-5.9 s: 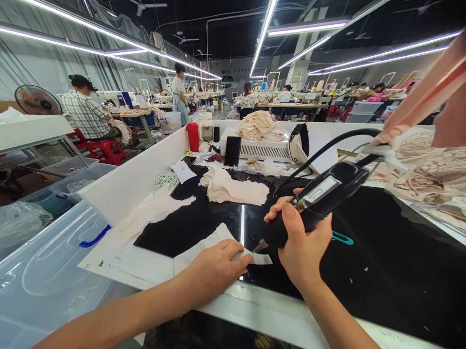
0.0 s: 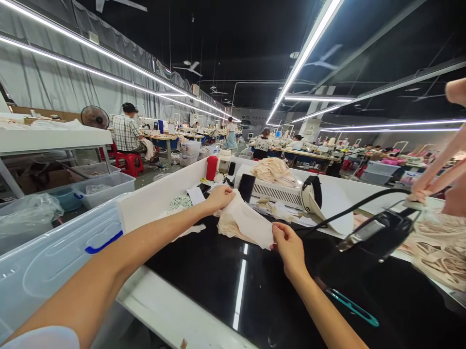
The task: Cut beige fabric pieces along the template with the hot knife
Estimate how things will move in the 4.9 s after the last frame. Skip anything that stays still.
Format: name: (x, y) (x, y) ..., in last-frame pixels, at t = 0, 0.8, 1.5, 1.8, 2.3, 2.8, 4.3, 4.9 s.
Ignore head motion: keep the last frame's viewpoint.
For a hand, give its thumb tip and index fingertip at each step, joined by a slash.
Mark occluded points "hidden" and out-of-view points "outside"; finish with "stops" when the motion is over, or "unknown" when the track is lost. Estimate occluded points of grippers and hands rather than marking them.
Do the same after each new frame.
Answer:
beige fabric piece: hidden hidden (167, 233) (167, 233) (165, 236) (167, 235) (213, 289) (209, 284)
left hand: (237, 195)/(234, 198) (231, 206)/(228, 207) (187, 221)/(184, 219) (185, 217)/(182, 217) (175, 224)/(170, 223) (179, 224)/(175, 225) (231, 258)/(227, 288) (229, 255)/(219, 267)
right hand: (272, 225)/(270, 226) (271, 230)/(271, 225) (228, 267)/(223, 262) (222, 282)/(216, 281) (221, 289)/(217, 291) (221, 290)/(216, 293) (230, 266)/(229, 270) (216, 303)/(230, 312)

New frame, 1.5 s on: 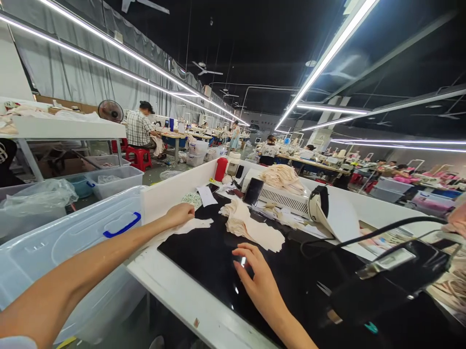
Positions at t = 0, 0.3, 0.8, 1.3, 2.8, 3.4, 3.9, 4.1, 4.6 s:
beige fabric piece: (178, 226) (178, 226) (177, 228) (178, 227) (225, 277) (222, 272) (226, 260) (244, 262) (229, 266)
left hand: (198, 217)/(194, 214) (196, 213)/(193, 213) (186, 218)/(181, 217) (190, 218)/(185, 219) (245, 250)/(237, 278) (241, 249)/(230, 260) (238, 239)/(234, 247) (247, 269)/(240, 267) (243, 311)/(247, 291)
right hand: (237, 261)/(232, 256) (231, 273)/(225, 272) (230, 280)/(225, 281) (230, 280)/(224, 283) (243, 258)/(239, 263) (230, 287)/(240, 299) (231, 274)/(239, 290) (248, 260)/(242, 263) (279, 264)/(263, 254)

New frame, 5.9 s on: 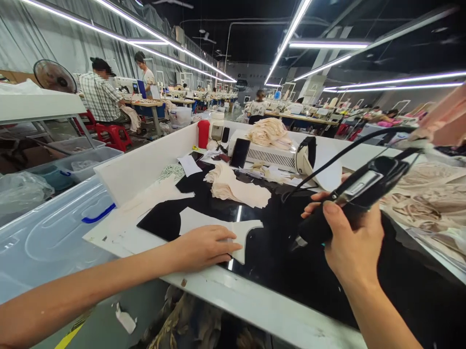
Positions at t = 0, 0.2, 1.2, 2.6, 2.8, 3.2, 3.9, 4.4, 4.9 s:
black corded hot knife: (353, 197) (350, 207) (306, 204) (290, 204) (287, 203) (284, 204) (284, 201) (281, 200) (277, 200)
left hand: (232, 261)/(240, 250) (236, 259)/(237, 257) (243, 261)/(243, 264) (239, 267)/(244, 259) (238, 266)/(243, 257) stops
right hand: (319, 201)/(333, 195) (313, 210)/(327, 199) (279, 219)/(297, 206) (278, 216)/(297, 203) (279, 215)/(298, 203) (279, 215)/(299, 202) (280, 211)/(300, 200) (276, 211)/(295, 202) (274, 211)/(293, 199)

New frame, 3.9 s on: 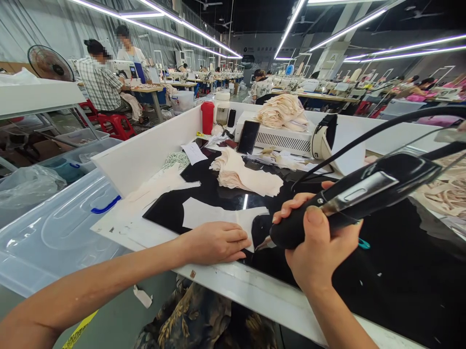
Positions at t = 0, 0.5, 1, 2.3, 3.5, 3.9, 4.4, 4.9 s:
black corded hot knife: (354, 199) (345, 197) (338, 198) (358, 179) (357, 177) (367, 183) (361, 179) (356, 181)
beige fabric piece: (224, 216) (224, 216) (223, 216) (218, 229) stops
left hand: (248, 258)/(251, 245) (248, 258)/(251, 246) (247, 257)/(251, 246) (268, 248)/(273, 238) (262, 242)/(267, 234) (263, 243)/(266, 234) (263, 244)/(267, 234) (256, 241)/(262, 235)
right hand: (303, 201)/(325, 188) (296, 202)/(319, 191) (294, 202)/(316, 187) (319, 182)/(334, 186) (319, 181)/(331, 184) (324, 184)/(338, 186) (323, 182)/(339, 184) (317, 184)/(335, 184)

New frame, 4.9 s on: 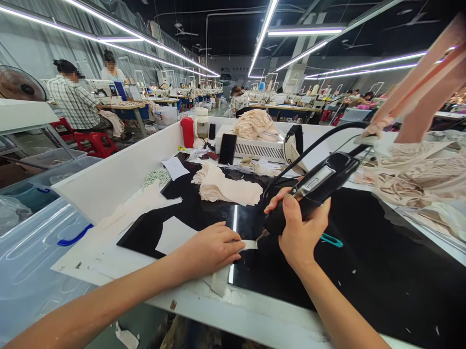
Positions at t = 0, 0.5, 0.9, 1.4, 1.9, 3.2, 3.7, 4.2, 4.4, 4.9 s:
black corded hot knife: (313, 189) (312, 191) (298, 186) (298, 187) (294, 188) (300, 197) (312, 197) (315, 201) (319, 206) (321, 212)
left hand: (240, 256)/(246, 248) (239, 255)/(240, 250) (240, 255)/(241, 252) (240, 254)/(239, 254) (239, 254)/(241, 253) (237, 253)/(241, 251) (237, 254)/(241, 251) (224, 252)/(233, 250) (222, 253)/(230, 255) (236, 274)/(231, 262)
right hand: (283, 194)/(299, 193) (284, 192)/(304, 187) (272, 189)/(289, 180) (270, 191)/(287, 183) (268, 192)/(286, 184) (269, 201)/(285, 187) (279, 201)/(297, 188) (279, 206)/(299, 197) (281, 210)/(302, 202) (279, 217)/(303, 208)

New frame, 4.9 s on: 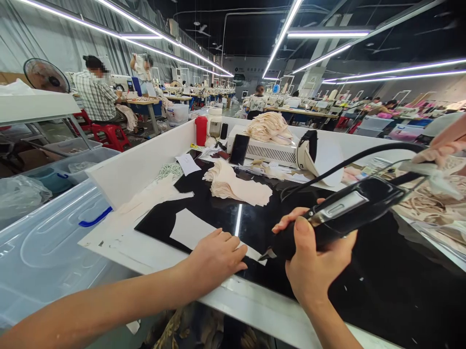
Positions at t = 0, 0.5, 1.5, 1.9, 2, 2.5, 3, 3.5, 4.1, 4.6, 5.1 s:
black corded hot knife: (336, 213) (330, 200) (300, 193) (302, 190) (298, 190) (298, 190) (292, 186) (285, 186) (279, 184) (284, 186) (304, 184)
left hand: (243, 268)/(238, 256) (245, 285)/(245, 254) (241, 280)/(245, 254) (240, 280)/(245, 255) (241, 280)/(245, 255) (240, 279)/(245, 256) (242, 280)/(245, 257) (240, 279)/(246, 256) (239, 278)/(246, 257) (238, 279)/(245, 258) (218, 242)/(224, 244)
right hand: (294, 214)/(318, 209) (294, 200)/(310, 204) (273, 195)/(286, 197) (273, 193)/(286, 194) (272, 193)/(285, 195) (271, 193)/(282, 195) (265, 190)/(278, 191) (258, 191)/(271, 191) (255, 188)/(267, 188) (258, 191)/(271, 191) (275, 186)/(287, 188)

